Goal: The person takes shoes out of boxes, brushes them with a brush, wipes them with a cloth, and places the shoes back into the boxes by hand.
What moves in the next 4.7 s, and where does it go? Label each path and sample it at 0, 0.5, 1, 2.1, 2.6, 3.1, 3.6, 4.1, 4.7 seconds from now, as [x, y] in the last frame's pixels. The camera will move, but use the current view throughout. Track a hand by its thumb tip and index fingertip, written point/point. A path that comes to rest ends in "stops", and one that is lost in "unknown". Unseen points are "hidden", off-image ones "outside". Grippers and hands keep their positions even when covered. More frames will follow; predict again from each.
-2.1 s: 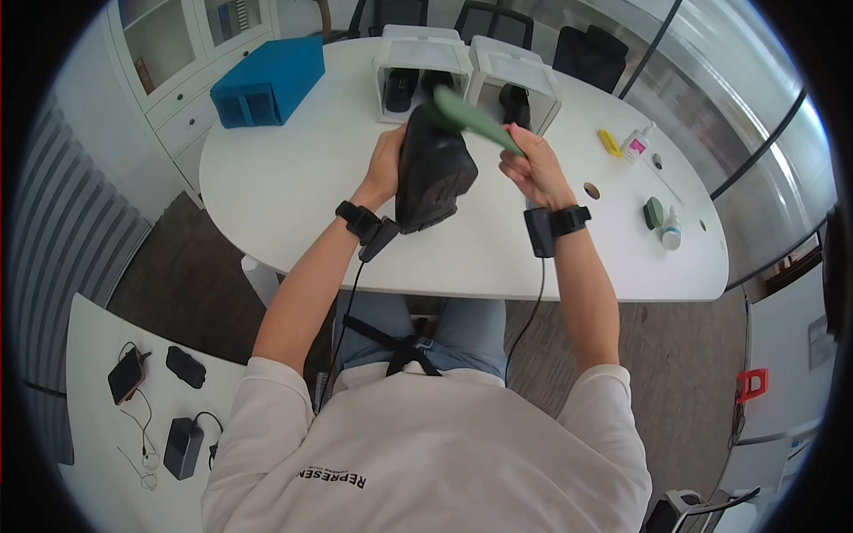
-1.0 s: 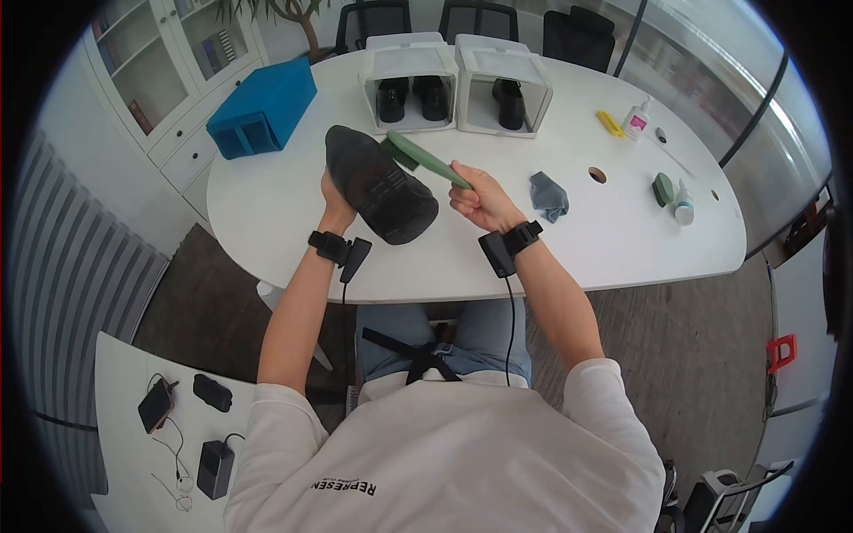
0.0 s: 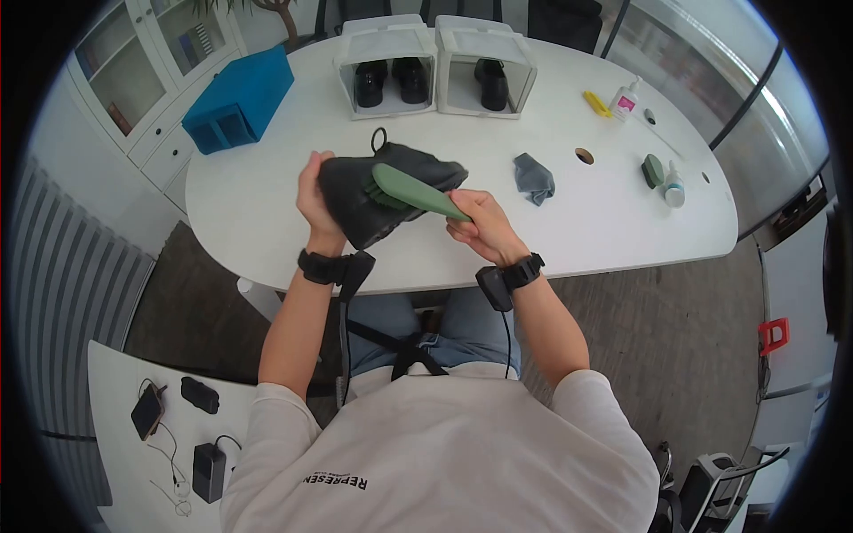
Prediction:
black leather lace-up shoe: [373, 191] [374, 200] [402, 184] [401, 191] [413, 178] [390, 138] stops
green long-handled shoe brush: [418, 193] [428, 202] [399, 206] [453, 174] [444, 169] [425, 130] [440, 124] stops
left hand: [307, 153]/[332, 165] [314, 173]/[342, 178] [329, 169]/[359, 174] [335, 175]/[365, 182] [368, 155]/[379, 164] [350, 125]/[357, 130] [340, 136]/[357, 136] [341, 138]/[361, 139] [343, 139]/[363, 140]
right hand: [455, 189]/[441, 206] [466, 206]/[454, 218] [446, 206]/[437, 215] [485, 194]/[474, 200] [479, 189]/[469, 197] [460, 135]/[454, 143] stops

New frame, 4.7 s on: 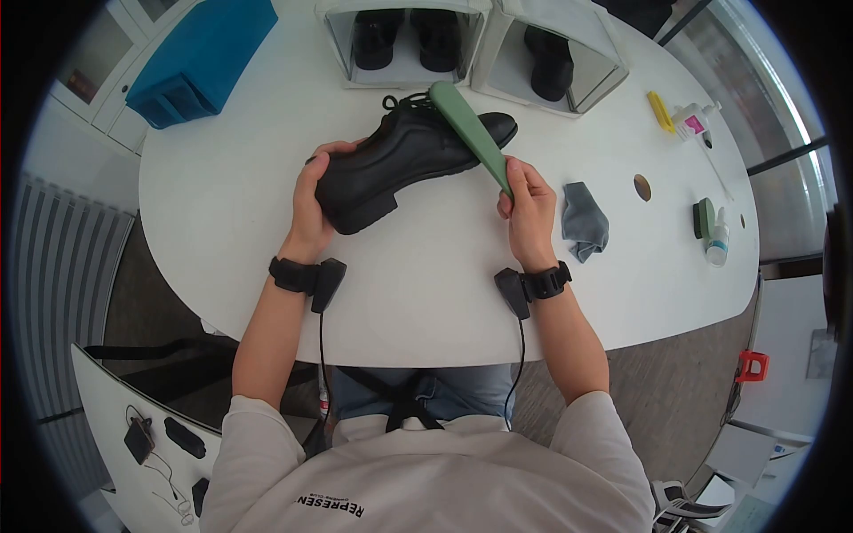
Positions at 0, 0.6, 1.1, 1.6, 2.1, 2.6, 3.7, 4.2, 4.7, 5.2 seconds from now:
black leather lace-up shoe: [404, 156] [395, 144] [391, 138] [386, 143] [386, 143] [406, 156] [408, 158] [401, 155] [408, 160] [410, 168]
green long-handled shoe brush: [471, 133] [421, 187] [422, 179] [507, 124] [480, 144] [485, 131] [505, 135] [515, 151] [523, 150] [520, 165]
left hand: [319, 150]/[353, 145] [306, 145]/[341, 145] [308, 140]/[342, 143] [316, 143]/[343, 145] [323, 148]/[349, 136] [349, 175]/[365, 137] [338, 149]/[333, 134] [333, 148]/[330, 142] [336, 149]/[331, 139] [342, 157]/[333, 142]
right hand: [514, 160]/[495, 161] [486, 178]/[472, 183] [475, 187]/[467, 184] [544, 153]/[533, 157] [528, 160]/[522, 164] [532, 159]/[521, 162] [547, 155]/[539, 161] [564, 156]/[554, 160] [569, 158]/[560, 168] [571, 157]/[561, 169]

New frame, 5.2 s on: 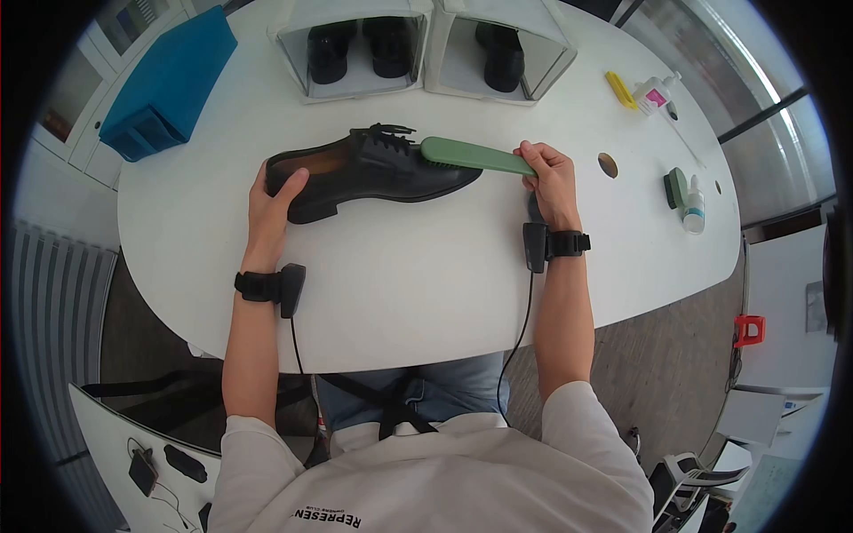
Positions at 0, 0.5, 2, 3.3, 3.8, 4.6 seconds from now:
green long-handled shoe brush: [476, 156] [474, 138] [516, 155] [471, 158] [468, 203] [461, 171]
left hand: [301, 169]/[293, 156] [302, 168]/[293, 153] [290, 161]/[292, 158] [298, 168]/[293, 154] [293, 166]/[264, 148] [352, 195]/[333, 177]
right hand: [526, 141]/[518, 154] [531, 139]/[520, 144] [571, 151]/[566, 167] [533, 139]/[527, 158] [519, 141]/[514, 163] [528, 135]/[513, 150]

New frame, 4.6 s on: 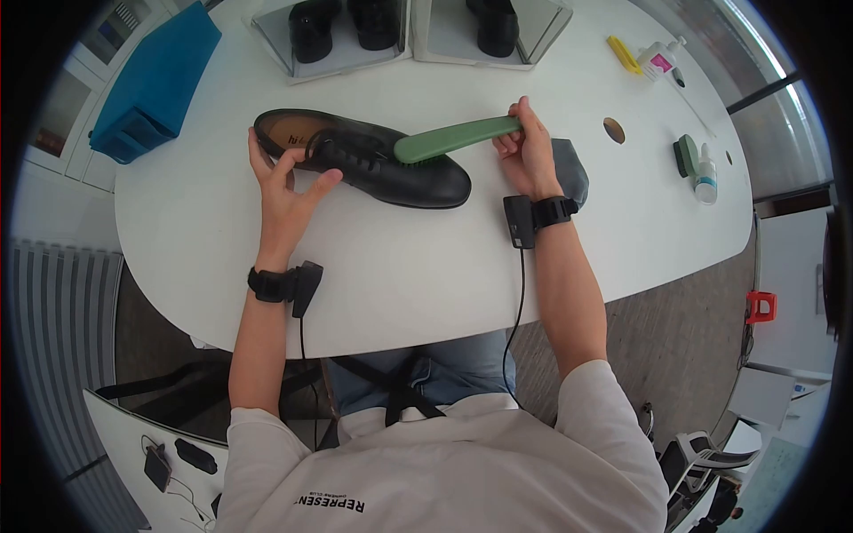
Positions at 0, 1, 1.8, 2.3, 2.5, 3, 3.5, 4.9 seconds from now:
black leather lace-up shoe: [363, 159] [359, 163] [367, 176] [373, 178] [374, 183] stops
green long-handled shoe brush: [456, 139] [487, 172] [478, 143] [448, 126] [437, 149] [416, 159] [414, 128] [428, 126]
left hand: [338, 172]/[318, 154] [333, 172]/[312, 154] [310, 164]/[315, 158] [333, 171]/[324, 147] [329, 177]/[326, 156] [324, 171]/[327, 156] [317, 171]/[325, 162] [307, 159]/[328, 152]
right hand: [525, 98]/[510, 114] [498, 126]/[494, 144] [509, 116]/[498, 125] [501, 104]/[467, 113] [485, 119]/[455, 126] [468, 125]/[439, 132] [474, 115]/[439, 120] [484, 112]/[463, 116]

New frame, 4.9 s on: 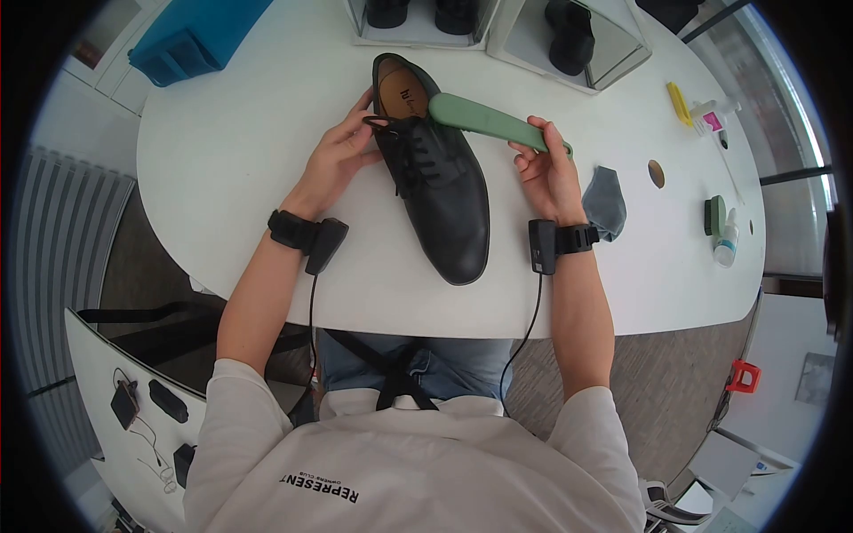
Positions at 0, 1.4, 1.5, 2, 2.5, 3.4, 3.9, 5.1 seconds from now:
black leather lace-up shoe: [432, 168] [420, 171] [421, 170] [419, 167] [421, 172] [411, 176] [364, 88] [442, 172]
green long-handled shoe brush: [493, 123] [494, 215] [497, 228] [486, 165] [493, 226] [507, 148] [537, 117] [536, 92]
left hand: [366, 122]/[388, 120] [366, 115]/[385, 117] [366, 116]/[384, 117] [366, 113]/[383, 108] [369, 120]/[384, 131] [397, 185]/[381, 133] [295, 96]/[338, 92] [388, 152]/[426, 157]
right hand: [551, 125]/[529, 122] [531, 156]/[517, 169] [532, 172]/[517, 183] [542, 135]/[523, 147] [528, 169]/[517, 183] [557, 128]/[544, 132] [577, 128]/[571, 127] [584, 126]/[566, 112]

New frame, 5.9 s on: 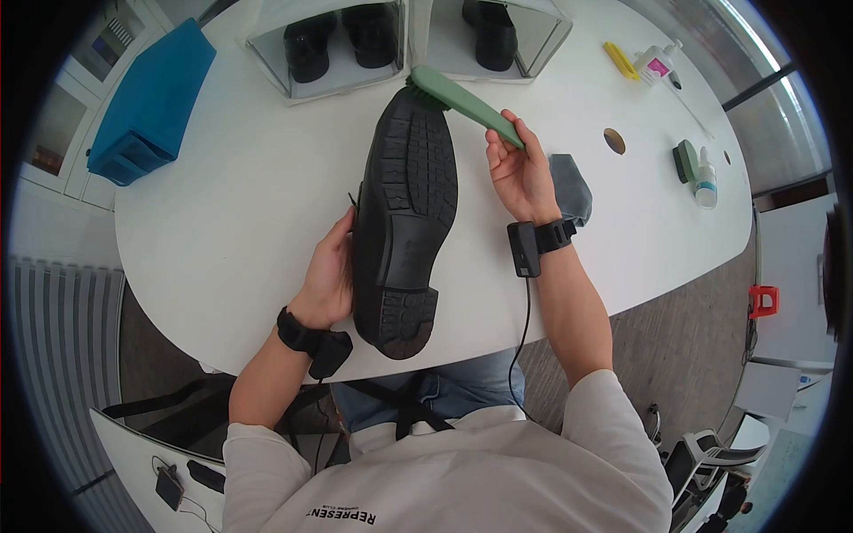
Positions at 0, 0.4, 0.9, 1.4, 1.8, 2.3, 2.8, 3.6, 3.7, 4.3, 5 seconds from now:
black leather lace-up shoe: [404, 220] [400, 221] [409, 229] [405, 225] [411, 228] [405, 223] [399, 220] [382, 208] [384, 208] [370, 205] [369, 201]
green long-handled shoe brush: [464, 105] [472, 108] [456, 120] [455, 106] [466, 109] [443, 150] [446, 122] [447, 114] [453, 109] [454, 172] [443, 178]
left hand: [352, 210]/[394, 209] [349, 207]/[394, 211] [357, 215]/[400, 218] [351, 209]/[393, 209] [352, 213]/[395, 212] [351, 210]/[394, 211] [347, 209]/[390, 209] [333, 203]/[378, 202] [334, 203]/[379, 203] [329, 206]/[373, 204] [330, 203]/[374, 199]
right hand: [523, 122]/[501, 115] [527, 123]/[507, 117] [521, 127]/[501, 122] [519, 124]/[497, 119] [529, 125]/[509, 118] [514, 134]/[492, 133] [510, 130]/[487, 131] [514, 126]/[492, 121] [516, 125]/[494, 119] [509, 136]/[493, 142] [504, 153]/[485, 152]

